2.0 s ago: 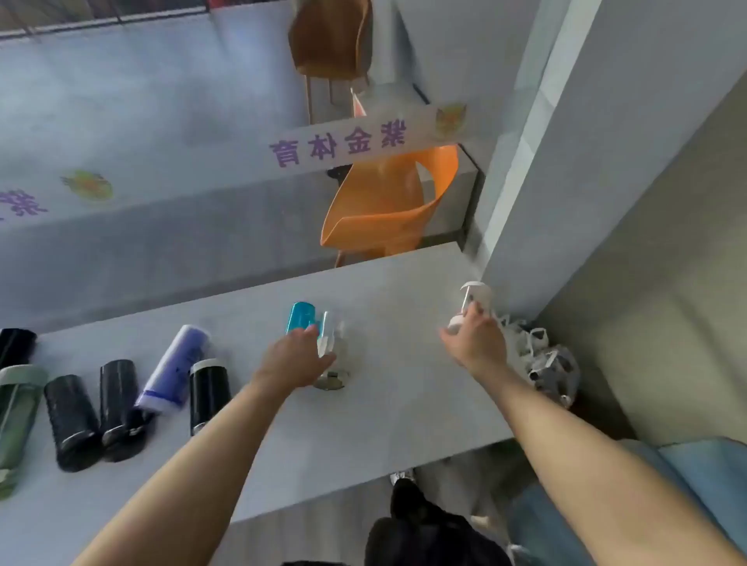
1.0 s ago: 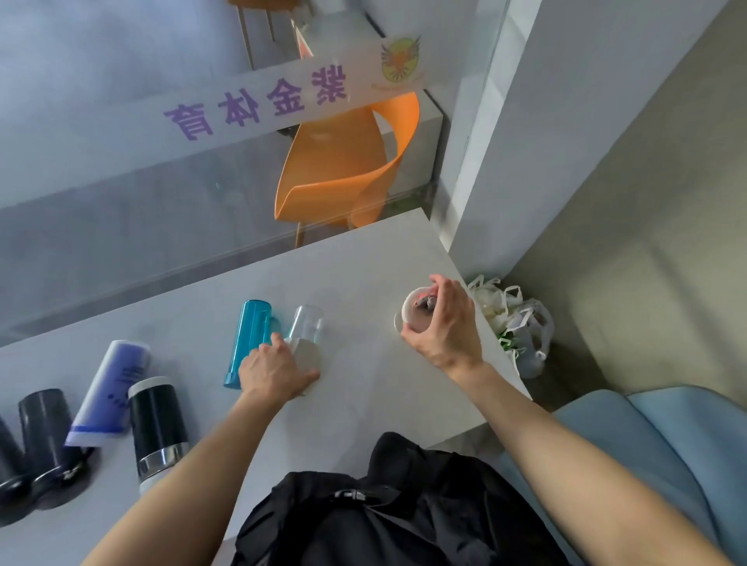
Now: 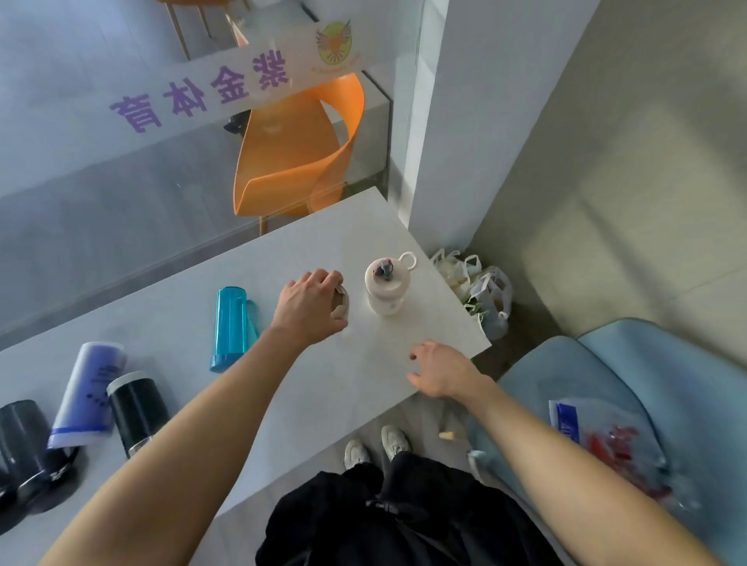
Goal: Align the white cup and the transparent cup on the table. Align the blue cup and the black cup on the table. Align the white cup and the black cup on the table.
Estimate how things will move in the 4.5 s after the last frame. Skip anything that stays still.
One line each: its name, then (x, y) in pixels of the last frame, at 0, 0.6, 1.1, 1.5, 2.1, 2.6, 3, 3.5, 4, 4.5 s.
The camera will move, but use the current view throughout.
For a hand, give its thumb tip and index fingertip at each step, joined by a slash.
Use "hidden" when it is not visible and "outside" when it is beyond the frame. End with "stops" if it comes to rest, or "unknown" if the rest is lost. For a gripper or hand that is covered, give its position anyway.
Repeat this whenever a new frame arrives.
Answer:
teal blue bottle with strap: (230, 328) (230, 328) (224, 328) (213, 340) (240, 348) stops
white cup with blue-rimmed lid: (88, 394) (88, 394) (88, 394) (88, 394) (88, 394) (88, 394) (88, 394) (79, 391) (51, 393) (56, 383)
left hand: (351, 318)/(340, 280) (232, 361)/(213, 336) (122, 478)/(123, 444) (144, 446)/(169, 413) (161, 436)/(189, 412) (176, 404)/(131, 388) (155, 451)/(121, 427) (2, 539)/(16, 502) outside/(34, 478) (25, 507)/(65, 458)
right hand: (409, 371)/(412, 354) (298, 390)/(293, 383) (245, 354)/(212, 348) (214, 365)/(229, 307) (265, 382)/(296, 336) (293, 432)/(295, 410) (267, 458)/(268, 439) (113, 446)/(80, 429) (63, 418)/(55, 369) (29, 412)/(90, 359)

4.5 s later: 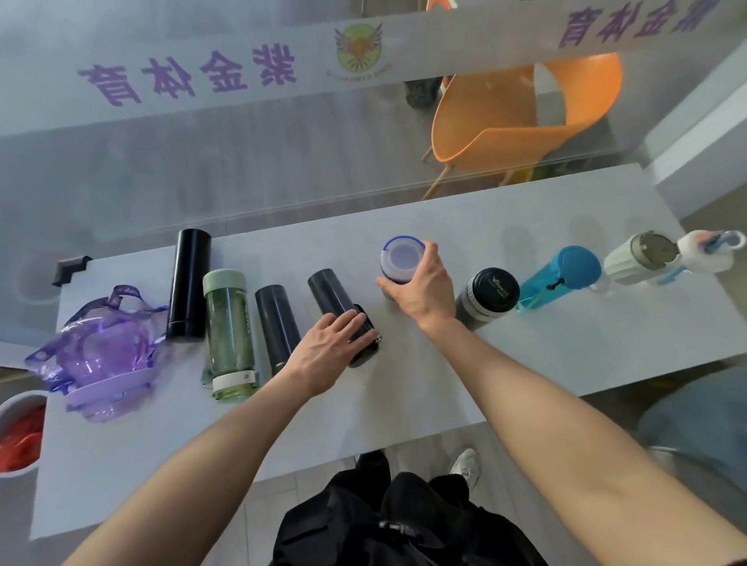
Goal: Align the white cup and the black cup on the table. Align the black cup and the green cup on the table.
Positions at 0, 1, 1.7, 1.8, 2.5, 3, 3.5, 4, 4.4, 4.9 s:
black flip-lid tumbler: (342, 313) (320, 291) stops
green translucent bottle: (230, 334) (230, 334) (230, 334) (230, 334) (230, 334) (230, 334) (230, 327) (216, 334) (204, 338) (217, 342)
left hand: (337, 359)/(369, 329) (347, 300)/(302, 286) (282, 382)/(261, 356) (255, 408)/(241, 383) (195, 399)/(187, 374) (229, 377)/(207, 361) (261, 364)/(216, 367) (232, 385)/(194, 376) (211, 358)/(167, 329) (211, 355)/(196, 294)
right hand: (378, 278)/(425, 248) (420, 391)/(423, 376) (386, 398)/(385, 381) (355, 396)/(358, 377) (276, 378)/(315, 338) (266, 349)/(291, 303) (268, 352)/(296, 286) (322, 394)/(334, 370) (340, 414)/(346, 394) (338, 407)/(343, 389)

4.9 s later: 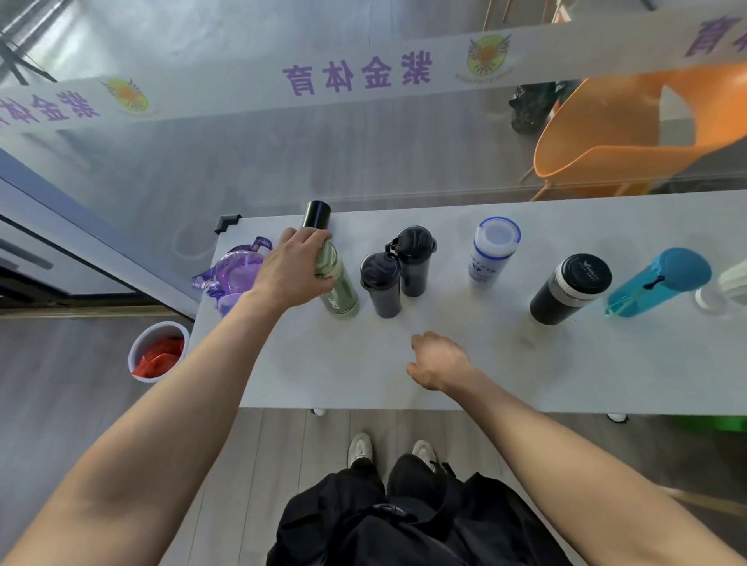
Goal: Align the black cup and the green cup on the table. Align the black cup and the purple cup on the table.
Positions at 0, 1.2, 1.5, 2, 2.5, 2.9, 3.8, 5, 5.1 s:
tall slim black thermos: (315, 219) (315, 219) (314, 248) (293, 210) (309, 205) stops
purple jug bottle with strap: (236, 278) (236, 278) (236, 278) (236, 278) (236, 278) (236, 278) (243, 279) stops
left hand: (329, 283)/(326, 236) (252, 248)/(247, 239) (245, 257)/(245, 248) (255, 255)/(255, 246) (265, 251)/(265, 241) (259, 249)/(259, 239) (248, 306)/(241, 304) (201, 271)/(207, 296) (195, 276)/(198, 304)
right hand: (415, 360)/(420, 349) (305, 232)/(286, 237) (323, 262)/(298, 262) (297, 225)/(299, 197) (298, 216)/(312, 182) (313, 223)/(326, 189) (277, 342)/(289, 325) (297, 352)/(313, 340) (295, 349)/(313, 336)

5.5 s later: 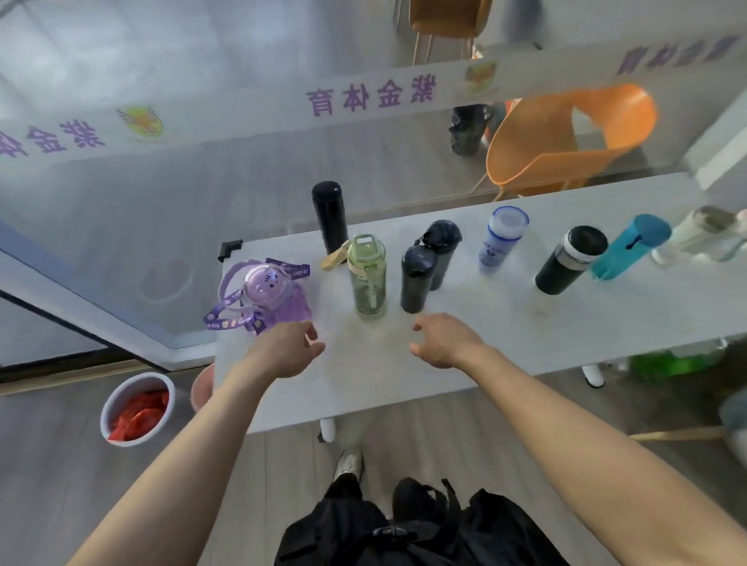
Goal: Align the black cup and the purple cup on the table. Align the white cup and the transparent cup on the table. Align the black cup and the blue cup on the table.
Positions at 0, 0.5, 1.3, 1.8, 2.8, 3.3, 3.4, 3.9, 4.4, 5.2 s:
white bottle with ring-loop lid: (730, 242) (730, 242) outside (720, 234) (702, 165) stops
transparent bottle with beige lid: (694, 233) (694, 233) (711, 224) (696, 230) (668, 203) (665, 204) (665, 204) (663, 177) (658, 168) (654, 168)
left hand: (323, 345)/(314, 341) (536, 302)/(522, 295) (715, 232)/(699, 200) (731, 241)/(691, 220) (678, 216)/(668, 183) (671, 220)/(665, 185) (673, 220)/(666, 185) (670, 195)/(658, 160) (662, 188)/(654, 150) (611, 195)/(594, 191)
right hand: (413, 342)/(416, 326) (619, 325)/(625, 312) outside (720, 238)/(744, 208) (691, 176)/(714, 156) (681, 180)/(709, 157) (684, 191)/(713, 173) (683, 252)/(679, 230) (682, 252)/(678, 228) (665, 233)/(644, 215)

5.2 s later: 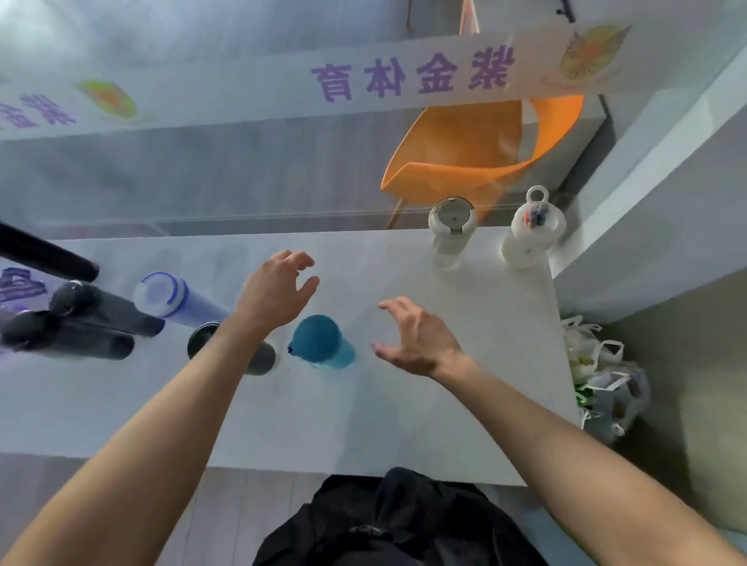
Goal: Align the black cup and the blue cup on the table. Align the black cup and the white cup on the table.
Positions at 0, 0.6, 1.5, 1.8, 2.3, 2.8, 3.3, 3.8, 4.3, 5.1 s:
teal blue bottle with strap: (321, 342) (341, 331) (383, 233) (373, 228) stops
black thermos with silver and white bands: (231, 350) (238, 351) (276, 254) (294, 233) (314, 230) stops
white cup with blue-rimmed lid: (177, 301) (177, 301) (177, 301) (177, 301) (177, 301) (177, 301) (188, 293) (230, 253) (250, 231) (244, 237)
black flip-lid tumbler: (107, 309) (107, 309) (107, 309) (107, 309) (107, 309) (107, 309) (142, 308) (175, 282) (181, 270) (184, 257)
left hand: (318, 275)/(312, 262) (245, 363)/(247, 322) (280, 272)/(277, 232) (296, 251)/(298, 208) (315, 246)/(321, 199) (214, 245)/(204, 206) (92, 305)/(85, 265) (119, 290)/(127, 265) (133, 272)/(146, 243) (152, 258)/(159, 221)
right hand: (371, 342)/(383, 303) (314, 352)/(318, 306) (355, 239)/(388, 201) (336, 232)/(379, 204) (348, 316)/(366, 300) (273, 303)/(291, 284) (150, 321)/(163, 262) (189, 264)/(215, 225) (213, 235)/(241, 204) (208, 245)/(252, 194)

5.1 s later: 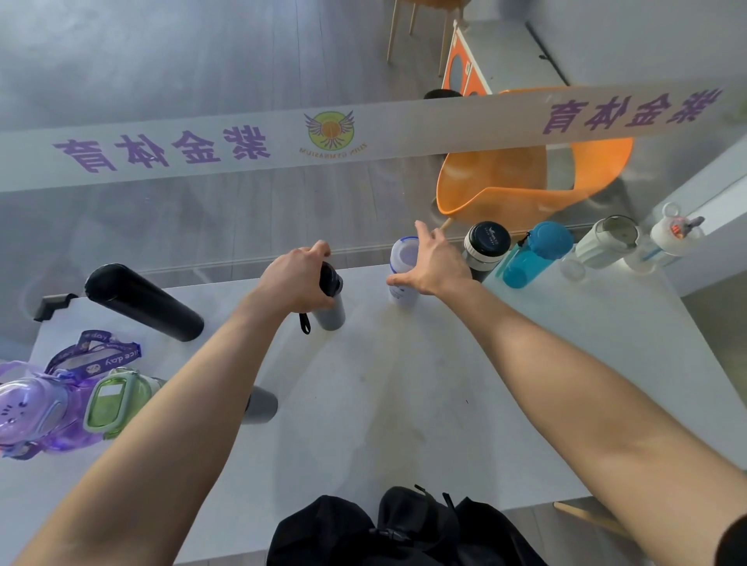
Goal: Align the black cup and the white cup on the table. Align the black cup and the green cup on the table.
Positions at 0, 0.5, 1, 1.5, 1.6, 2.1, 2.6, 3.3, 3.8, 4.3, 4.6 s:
black flip-lid tumbler: (327, 296) (332, 276) (339, 282) (345, 280) (345, 280) (337, 277) stops
black flip-lid tumbler: (256, 405) (256, 405) (256, 405) (256, 405) (256, 405) (256, 405) (224, 398) (261, 295) (263, 291) (245, 294) (255, 292)
tall slim black thermos: (145, 302) (145, 302) (145, 302) (145, 302) (145, 302) (145, 302) (149, 305) (176, 300) (178, 300) (188, 296) (214, 290)
left hand: (328, 300)/(324, 259) (337, 282)/(328, 248) (336, 292)/(336, 255) (342, 289)/(343, 250) (344, 291)/(346, 244) (272, 298)/(260, 254) (125, 333)/(105, 288) (141, 309)/(132, 258) (145, 305)/(136, 262) (157, 307)/(151, 265) (185, 297)/(183, 253)
right hand: (388, 280)/(422, 224) (413, 359)/(424, 335) (402, 360)/(410, 338) (406, 361)/(413, 339) (406, 361)/(412, 340) (349, 374)/(357, 345) (221, 438)/(215, 367) (244, 302)/(265, 274) (248, 300)/(268, 261) (230, 284)/(246, 267) (260, 343)/(276, 323)

